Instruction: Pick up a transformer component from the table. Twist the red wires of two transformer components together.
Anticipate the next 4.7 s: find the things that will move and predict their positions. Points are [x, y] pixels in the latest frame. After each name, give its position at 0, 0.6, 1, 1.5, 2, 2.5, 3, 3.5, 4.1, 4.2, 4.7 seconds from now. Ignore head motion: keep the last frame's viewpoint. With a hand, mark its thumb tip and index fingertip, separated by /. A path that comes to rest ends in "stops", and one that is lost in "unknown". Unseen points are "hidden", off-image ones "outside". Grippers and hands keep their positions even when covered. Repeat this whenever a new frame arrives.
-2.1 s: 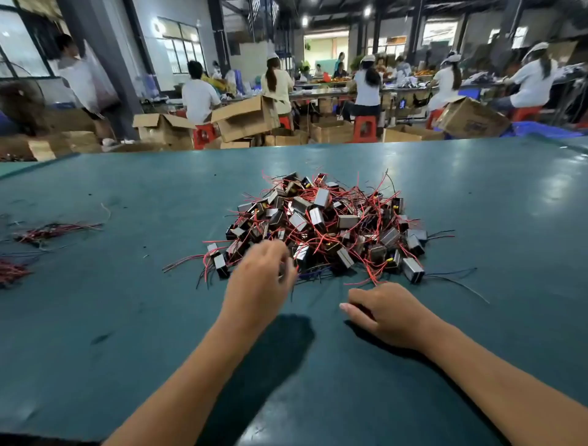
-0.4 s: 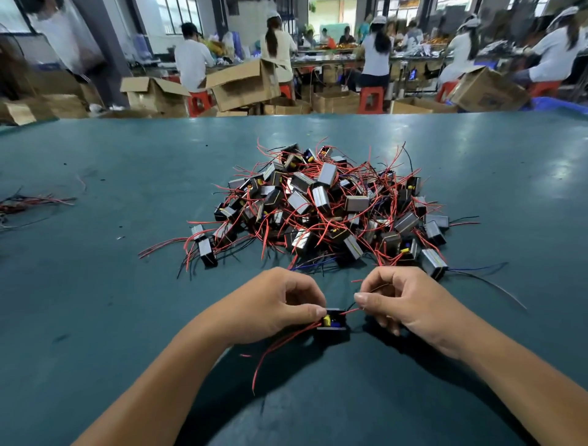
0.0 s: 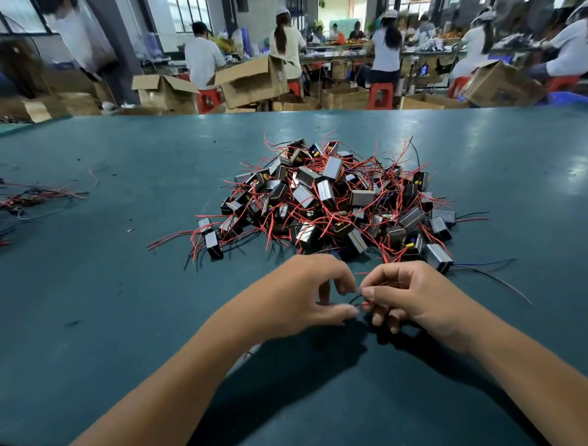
black transformer with red, black and blue wires: [438, 258] [438, 258] [438, 258] [438, 258] [430, 247] [419, 233] [417, 245] [421, 292] [399, 320] [399, 320] [405, 316]
left hand: [353, 310]/[350, 294] [342, 301]/[344, 300] [333, 286]/[333, 279] [346, 289]/[341, 278] [325, 286]/[323, 276] [323, 284]/[322, 276] [323, 285]/[322, 276] [321, 287]/[317, 275] [316, 285]/[314, 275] stops
right hand: [361, 292]/[363, 295] [366, 283]/[366, 293] [373, 285]/[368, 287] [444, 225]/[449, 235] [418, 266]/[419, 264] [424, 245]/[424, 231] [404, 260]/[413, 266] [412, 277]/[412, 292] [418, 262]/[415, 275] [418, 270]/[409, 276] [412, 316]/[381, 301]

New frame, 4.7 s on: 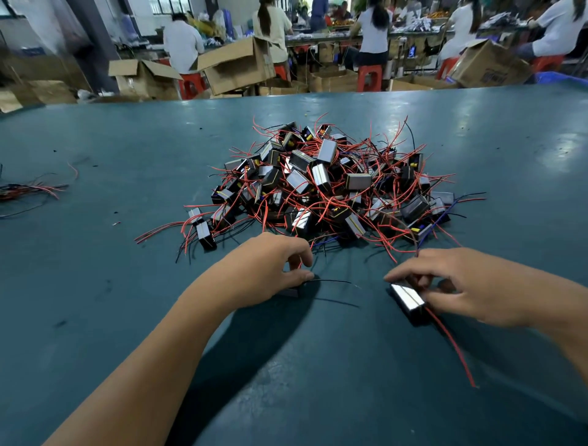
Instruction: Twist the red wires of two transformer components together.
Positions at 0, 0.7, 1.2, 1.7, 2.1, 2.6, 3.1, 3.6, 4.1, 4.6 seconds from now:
black transformer with red, black and blue wires: [408, 300] [405, 290] [395, 282] hidden hidden hidden hidden hidden hidden hidden
left hand: [314, 272]/[311, 264] [305, 262]/[306, 256] [333, 277]/[337, 263] [331, 260]/[329, 263] [336, 257]/[331, 263] [343, 256]/[336, 264] [346, 258]/[341, 265] [351, 259]/[344, 268] [346, 261]/[345, 265] [345, 253]/[340, 247]
right hand: [414, 299]/[382, 286] [412, 254]/[398, 247] [354, 280]/[354, 267] [370, 258]/[367, 260] [363, 255]/[362, 260] [360, 250]/[354, 254] [355, 251]/[355, 255] [354, 254]/[356, 258] stops

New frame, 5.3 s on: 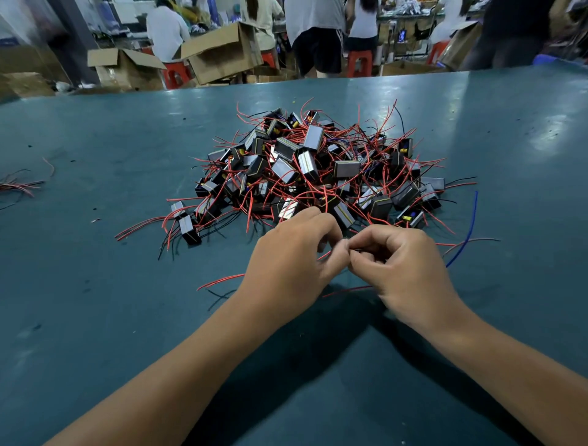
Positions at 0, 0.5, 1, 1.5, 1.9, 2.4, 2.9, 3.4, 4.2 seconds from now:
left hand: [345, 241]/[334, 248] [323, 240]/[340, 236] [334, 252]/[337, 246] [334, 250]/[332, 247] [339, 249]/[333, 259] [332, 245]/[337, 242] [339, 249]/[332, 245] [334, 246]/[327, 265] [332, 259]/[334, 252]
right hand: [345, 253]/[343, 256] [340, 256]/[341, 260] [342, 263]/[339, 265] [339, 263]/[339, 267] [345, 257]/[342, 258] [341, 260]/[346, 267] [337, 265]/[345, 273] [341, 264]/[341, 268] [340, 269]/[341, 272]

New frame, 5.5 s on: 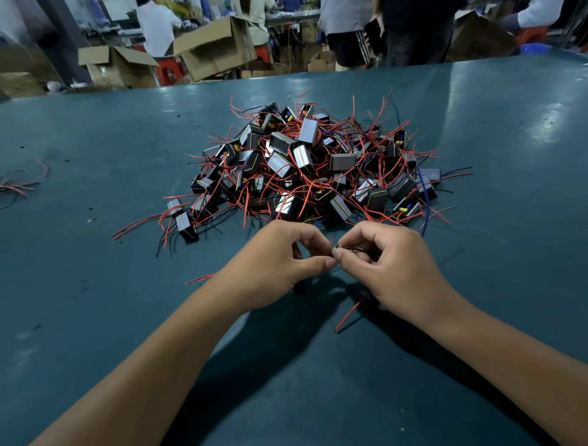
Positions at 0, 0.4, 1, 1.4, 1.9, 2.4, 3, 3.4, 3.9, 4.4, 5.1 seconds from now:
black transformer with red and black wires: [298, 287] [290, 284] [285, 284] [287, 289] [291, 295] [294, 296] [296, 294] hidden hidden hidden hidden
black transformer with red, black and blue wires: hidden hidden [395, 276] [394, 272] [382, 266] [392, 274] [405, 286] hidden hidden hidden hidden
left hand: [336, 261]/[331, 260] [327, 256]/[320, 258] [322, 260]/[317, 262] [329, 263]/[321, 275] [334, 266]/[326, 261] [335, 265]/[334, 262] [336, 261]/[328, 262] [341, 253]/[330, 254] [326, 237]/[317, 243] [315, 245]/[307, 243] [319, 237]/[319, 244]
right hand: [334, 252]/[339, 254] [340, 248]/[346, 252] [374, 242]/[362, 235] [364, 280]/[364, 268] [352, 265]/[356, 263] [363, 263]/[372, 263] [331, 243]/[329, 236] [338, 276]/[337, 238] [332, 237]/[337, 249] [340, 234]/[340, 242] [332, 233]/[326, 238]

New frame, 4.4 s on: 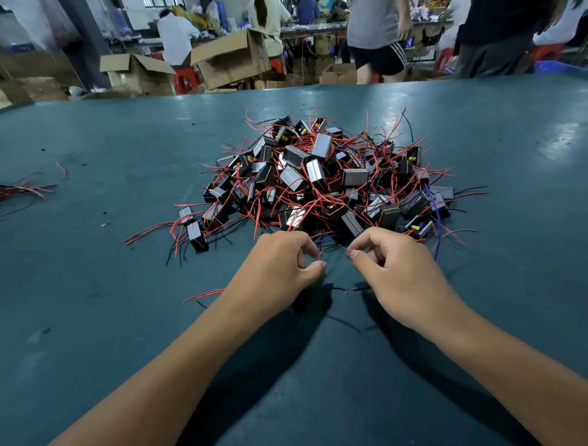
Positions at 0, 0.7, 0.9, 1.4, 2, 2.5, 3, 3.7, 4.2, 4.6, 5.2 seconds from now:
left hand: [325, 261]/[317, 258] [330, 253]/[330, 260] [329, 254]/[329, 261] [332, 253]/[332, 263] [332, 256]/[332, 263] [330, 255]/[330, 263] [332, 245]/[325, 250] [322, 243]/[327, 259] [319, 258]/[330, 241] [320, 255]/[322, 249] [327, 252]/[320, 259]
right hand: [352, 251]/[351, 259] [343, 250]/[337, 254] [344, 249]/[338, 251] [334, 247]/[337, 252] [333, 248]/[337, 253] [331, 247]/[333, 250] [330, 256]/[330, 260] [331, 255]/[333, 262] [328, 259]/[330, 264] stops

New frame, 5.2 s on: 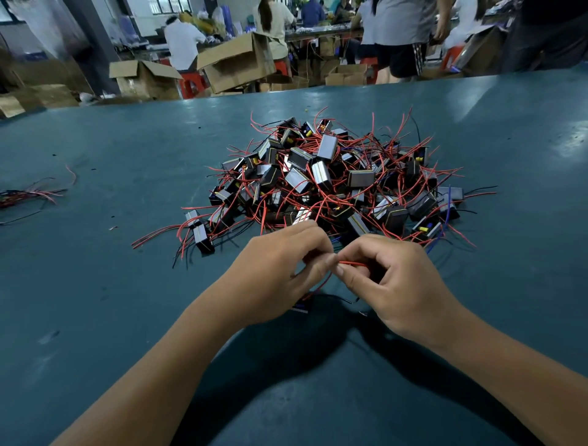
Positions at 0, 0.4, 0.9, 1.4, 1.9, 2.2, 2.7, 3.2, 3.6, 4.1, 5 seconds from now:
black transformer with red and black wires: [300, 303] [301, 297] [304, 296] [304, 297] [305, 298] [305, 297] [308, 295] [310, 291] [302, 290] [294, 285] [292, 284]
left hand: [333, 254]/[325, 262] [322, 250]/[327, 254] [330, 252]/[332, 247] [324, 255]/[327, 251] [329, 261]/[327, 258] [333, 255]/[325, 261] [340, 246]/[340, 261] [341, 262]/[339, 267] [334, 261]/[329, 266] [325, 258]/[322, 262] [308, 295]/[316, 266]
right hand: [335, 266]/[335, 271] [336, 257]/[339, 264] [335, 260]/[336, 266] [333, 264]/[336, 271] [333, 271]/[335, 275] [334, 268]/[337, 273] [341, 260]/[343, 265] [344, 254]/[346, 261] [347, 252]/[352, 259] [351, 244]/[352, 252] [389, 285]/[380, 257]

